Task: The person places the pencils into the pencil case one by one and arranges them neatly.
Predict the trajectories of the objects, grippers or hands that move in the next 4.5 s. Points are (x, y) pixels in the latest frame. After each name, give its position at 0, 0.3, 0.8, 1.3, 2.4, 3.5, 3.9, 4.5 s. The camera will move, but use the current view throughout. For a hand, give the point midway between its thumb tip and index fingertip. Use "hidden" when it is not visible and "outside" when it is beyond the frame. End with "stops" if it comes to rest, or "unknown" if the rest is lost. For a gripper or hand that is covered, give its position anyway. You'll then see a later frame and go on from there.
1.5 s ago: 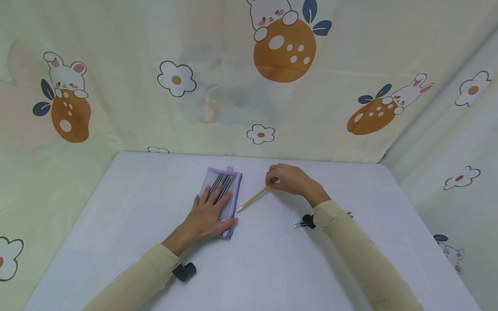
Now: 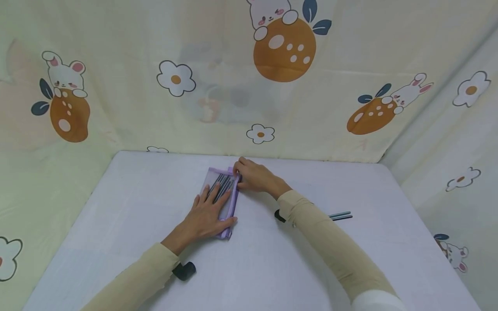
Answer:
teal pencil: (323, 217) (323, 217) (323, 217) (323, 217) (323, 217) (318, 215) (319, 216) (308, 207)
right hand: (244, 179) (244, 177) (260, 179) (289, 189) (336, 211) (339, 211) (338, 211) (330, 202)

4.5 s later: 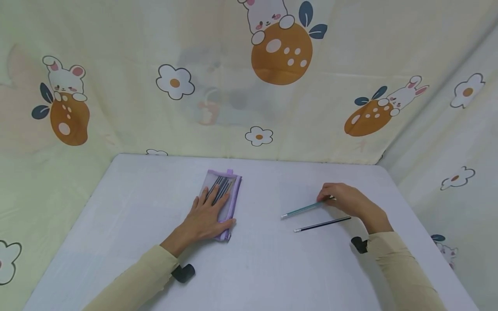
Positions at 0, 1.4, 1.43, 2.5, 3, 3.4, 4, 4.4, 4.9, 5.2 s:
teal pencil: (307, 208) (256, 197) (255, 197) (233, 196) (230, 195) (230, 196) (233, 195) (233, 196) (227, 197) hidden
right hand: (328, 203) (278, 190) (277, 190) (248, 186) (244, 181) stops

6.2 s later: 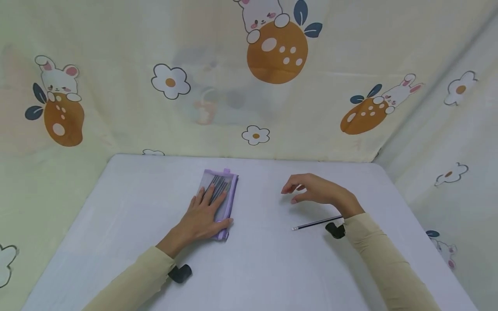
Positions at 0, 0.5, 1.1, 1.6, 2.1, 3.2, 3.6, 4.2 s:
dark navy pencil: (319, 222) (319, 222) (319, 223) (315, 219) (308, 211) (269, 197) (256, 196) (241, 197)
right hand: (294, 197) (320, 212) (337, 219) (336, 216) (326, 207) (289, 191) (278, 189) (261, 189)

